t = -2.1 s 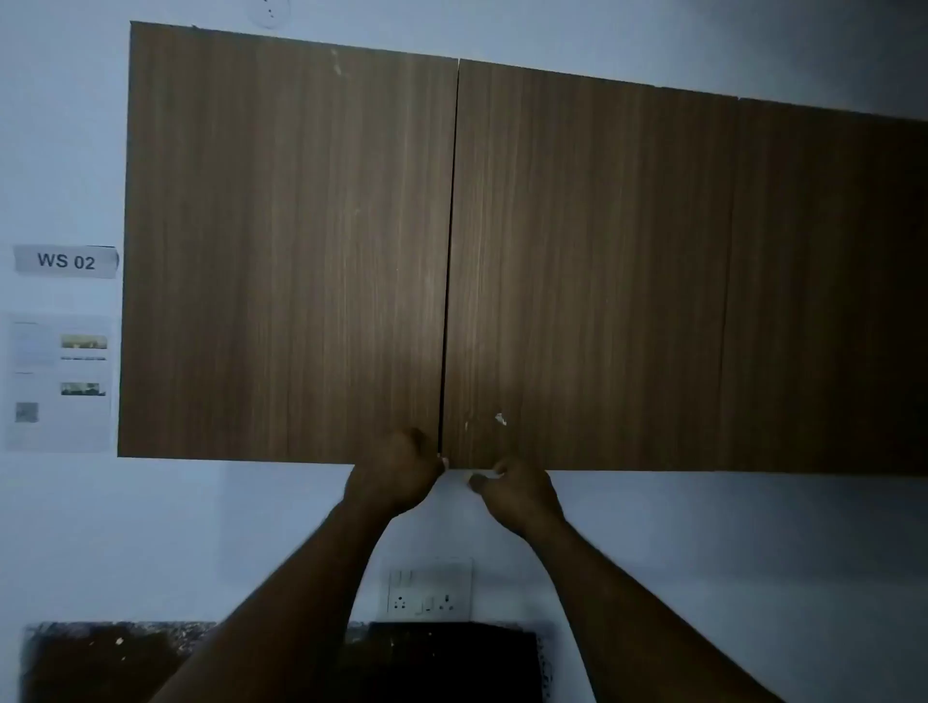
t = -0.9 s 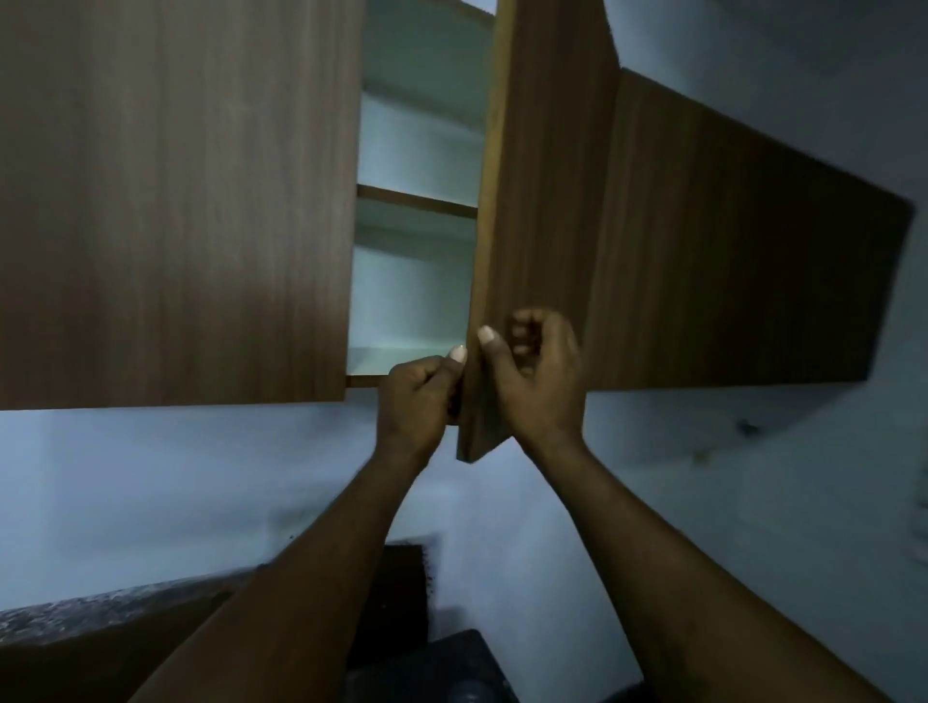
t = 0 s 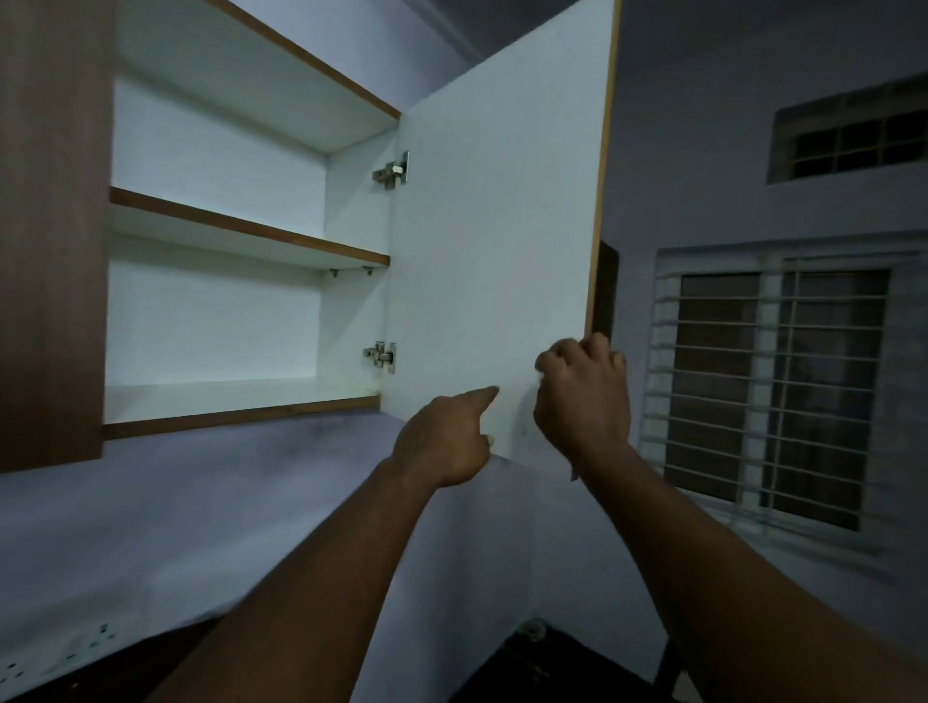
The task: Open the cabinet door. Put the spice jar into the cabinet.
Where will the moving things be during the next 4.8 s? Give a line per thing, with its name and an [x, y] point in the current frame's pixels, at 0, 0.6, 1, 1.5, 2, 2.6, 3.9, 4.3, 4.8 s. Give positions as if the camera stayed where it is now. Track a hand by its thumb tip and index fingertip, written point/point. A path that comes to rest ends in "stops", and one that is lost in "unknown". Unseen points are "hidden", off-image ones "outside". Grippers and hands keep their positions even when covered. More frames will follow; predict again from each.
wooden cabinet door: [500, 239] [510, 244] [459, 416] stops
wooden cabinet door: [52, 225] [52, 225] [52, 225] outside outside outside hidden hidden hidden
left hand: [489, 433]/[494, 379] [496, 448]/[501, 397] [342, 456]/[344, 420] [122, 444]/[118, 428] [134, 384]/[90, 375] outside unknown
right hand: [551, 380]/[549, 363] [556, 425]/[568, 419] [387, 452]/[399, 433] [161, 469]/[174, 442] [126, 421]/[97, 434] outside unknown

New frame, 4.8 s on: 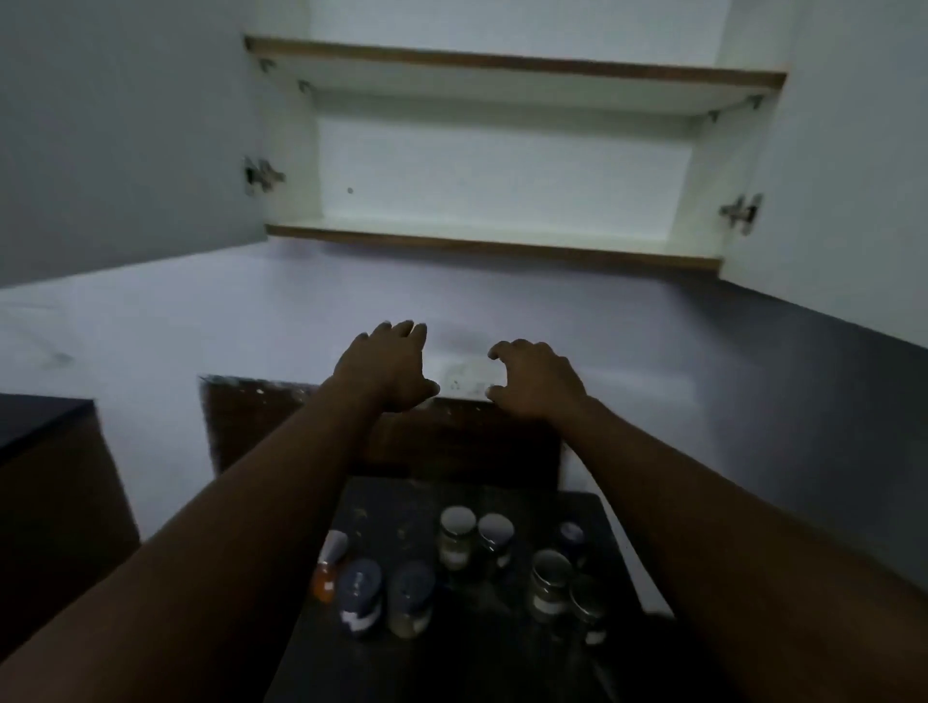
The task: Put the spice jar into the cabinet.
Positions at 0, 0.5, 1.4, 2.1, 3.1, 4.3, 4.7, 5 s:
steel-lidded glass jar with a little dark spice: [587, 609] [587, 609] [587, 595] [588, 520] [656, 240] [691, 224] stops
left hand: [437, 386]/[419, 325] [557, 502]/[547, 446] [557, 609]/[565, 566] [583, 534]/[591, 487] [659, 239]/[650, 194] [648, 287]/[654, 275] [576, 507]/[578, 495] [561, 592]/[555, 548]
right hand: [490, 396]/[492, 354] [581, 501]/[583, 470] [578, 635]/[596, 577] [578, 520]/[600, 498] [644, 248]/[673, 200] [642, 307]/[653, 295] [571, 516]/[584, 497] [551, 589]/[577, 558]

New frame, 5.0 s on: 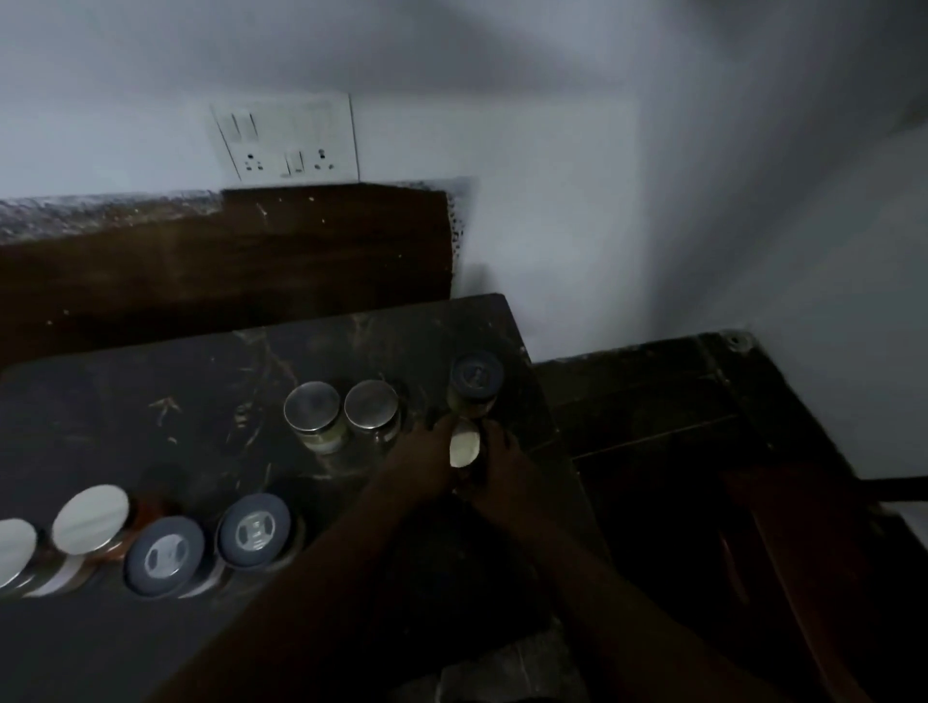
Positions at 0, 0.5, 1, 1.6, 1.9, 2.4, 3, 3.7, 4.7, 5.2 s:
steel-lidded glass jar with brown spice pieces: [464, 451] [458, 448] [474, 287] outside outside outside outside stops
steel-lidded glass jar with black spice: [373, 412] [373, 412] [373, 412] [373, 412] [373, 412] [373, 412] [373, 412] [373, 412] [391, 380] [398, 90]
left hand: [465, 473]/[452, 411] [471, 439]/[445, 422] [455, 281]/[446, 224] unknown
right hand: [452, 480]/[483, 422] [431, 478]/[467, 418] [486, 290]/[517, 219] unknown

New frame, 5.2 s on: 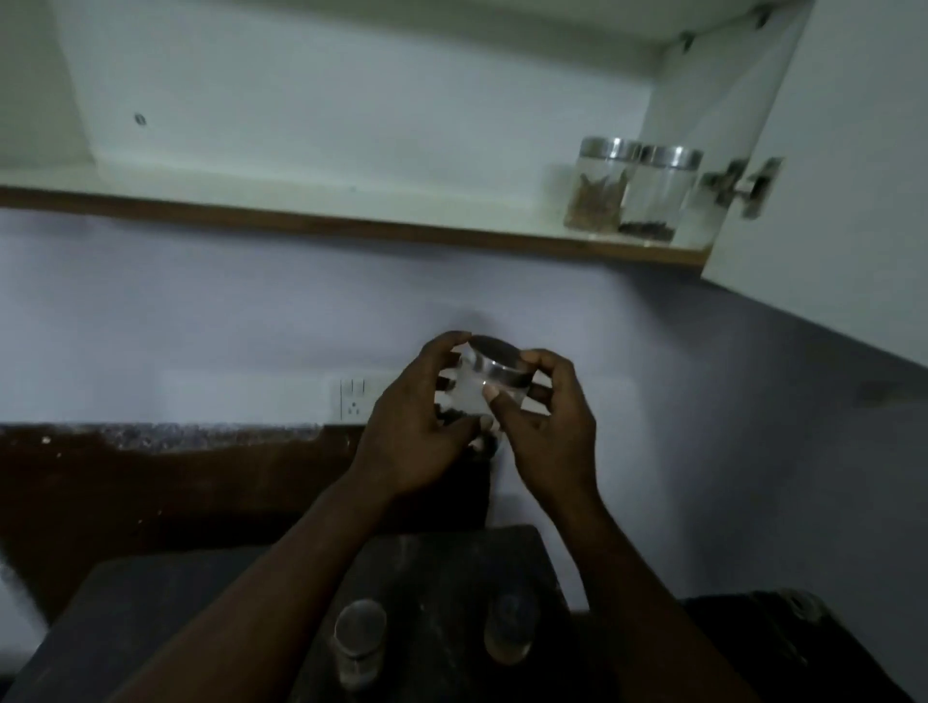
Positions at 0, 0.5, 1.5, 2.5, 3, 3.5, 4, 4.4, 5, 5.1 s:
steel-lidded glass jar with black spice: [484, 391] [556, 149] [549, 177] stops
grey-lidded jar with yellow-brown powder: [510, 625] hidden hidden [509, 607] [501, 613] [482, 553] [481, 252] [481, 150] [482, 172] [484, 171]
left hand: [490, 415]/[472, 331] [566, 159]/[543, 63] [549, 189]/[522, 144] [512, 636]/[486, 568] [494, 621]/[481, 561] [483, 575]/[473, 504] [474, 251]/[450, 167] [468, 146]/[456, 71] [476, 175]/[430, 103] [480, 174]/[429, 111]
right hand: [492, 388]/[522, 353] [549, 129]/[607, 85] [578, 209]/[593, 185] [503, 633]/[527, 565] [492, 632]/[512, 582] [475, 550]/[498, 509] [476, 235]/[529, 175] [468, 140]/[524, 80] [485, 171]/[513, 156] [486, 168]/[514, 160]

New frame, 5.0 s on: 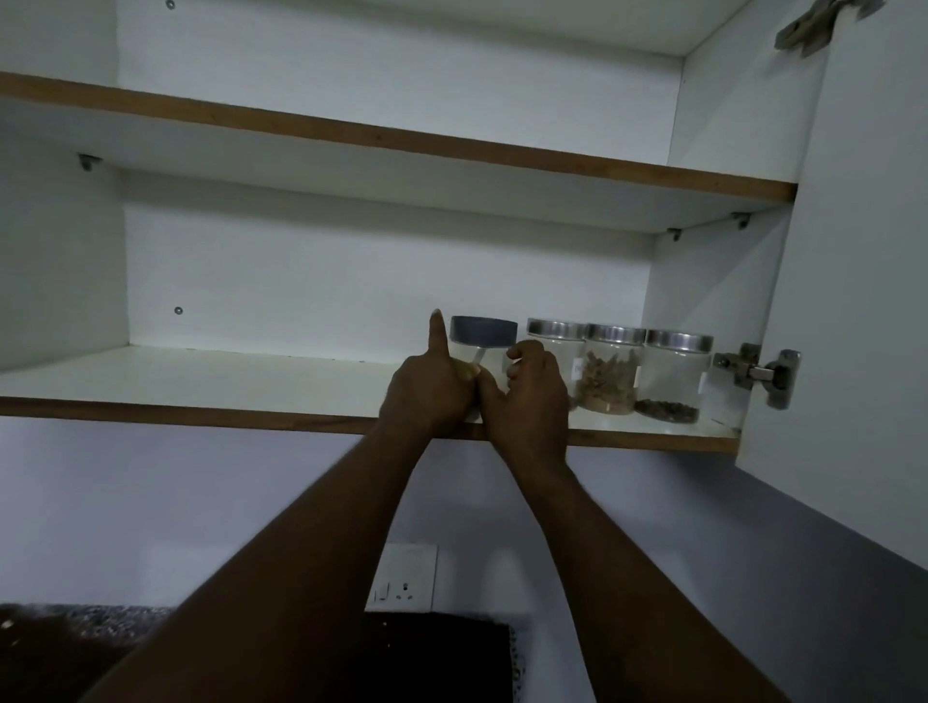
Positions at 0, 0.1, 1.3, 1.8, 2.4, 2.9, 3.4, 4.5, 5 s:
steel-lidded glass jar with green seeds: hidden hidden outside outside outside [377, 418] [393, 366] [421, 348] [421, 348]
left hand: [473, 371]/[429, 308] [476, 372]/[427, 316] outside outside outside/[318, 697] [366, 395]/[336, 329] [390, 337]/[355, 300] [368, 403]/[356, 376] outside
right hand: [480, 370]/[509, 354] [480, 369]/[509, 360] outside outside outside/[378, 688] [349, 440]/[402, 348] [378, 372]/[434, 306] [422, 392]/[427, 387] outside

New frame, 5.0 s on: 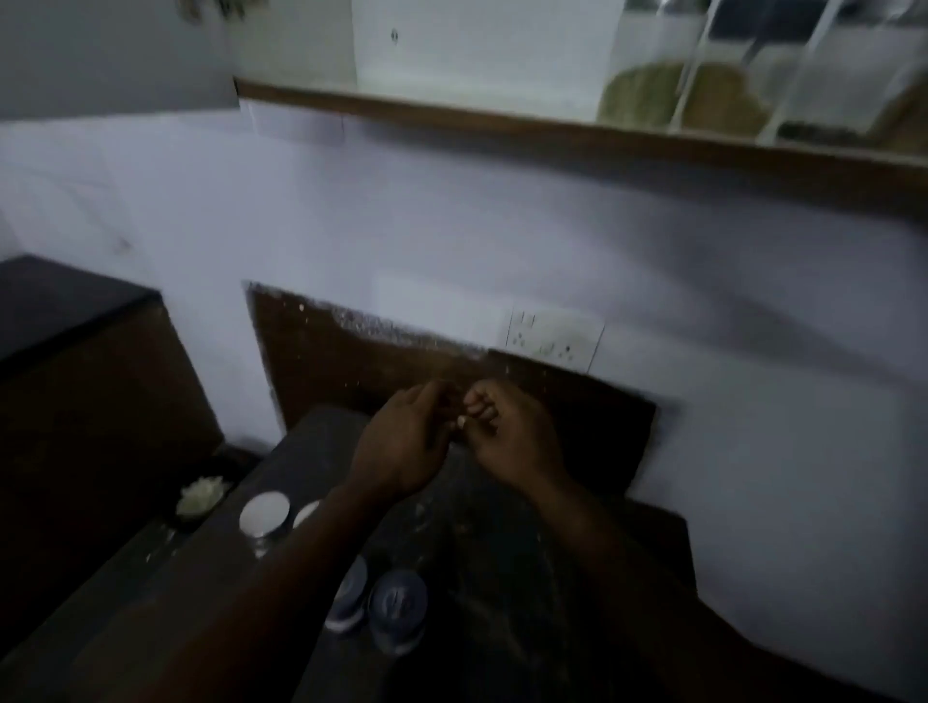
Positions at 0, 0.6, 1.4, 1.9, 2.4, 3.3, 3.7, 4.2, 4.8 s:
grey-lidded jar with brown powder: [397, 610] [388, 611] [438, 426] [454, 204] [505, 9] [550, 60] [535, 39] hidden hidden
left hand: [451, 430]/[455, 395] [384, 632]/[402, 565] [441, 462]/[450, 374] [477, 220]/[445, 136] [532, 24]/outside [544, 74]/[499, 25] [479, 127]/[472, 86] [368, 472]/[375, 451] [330, 632]/[338, 565]
right hand: [463, 427]/[469, 413] [372, 654]/[420, 572] [438, 455]/[486, 396] [453, 258]/[534, 146] [489, 72]/outside [546, 81]/[600, 33] [521, 118]/[548, 89] [377, 482]/[378, 454] [314, 645]/[340, 561]

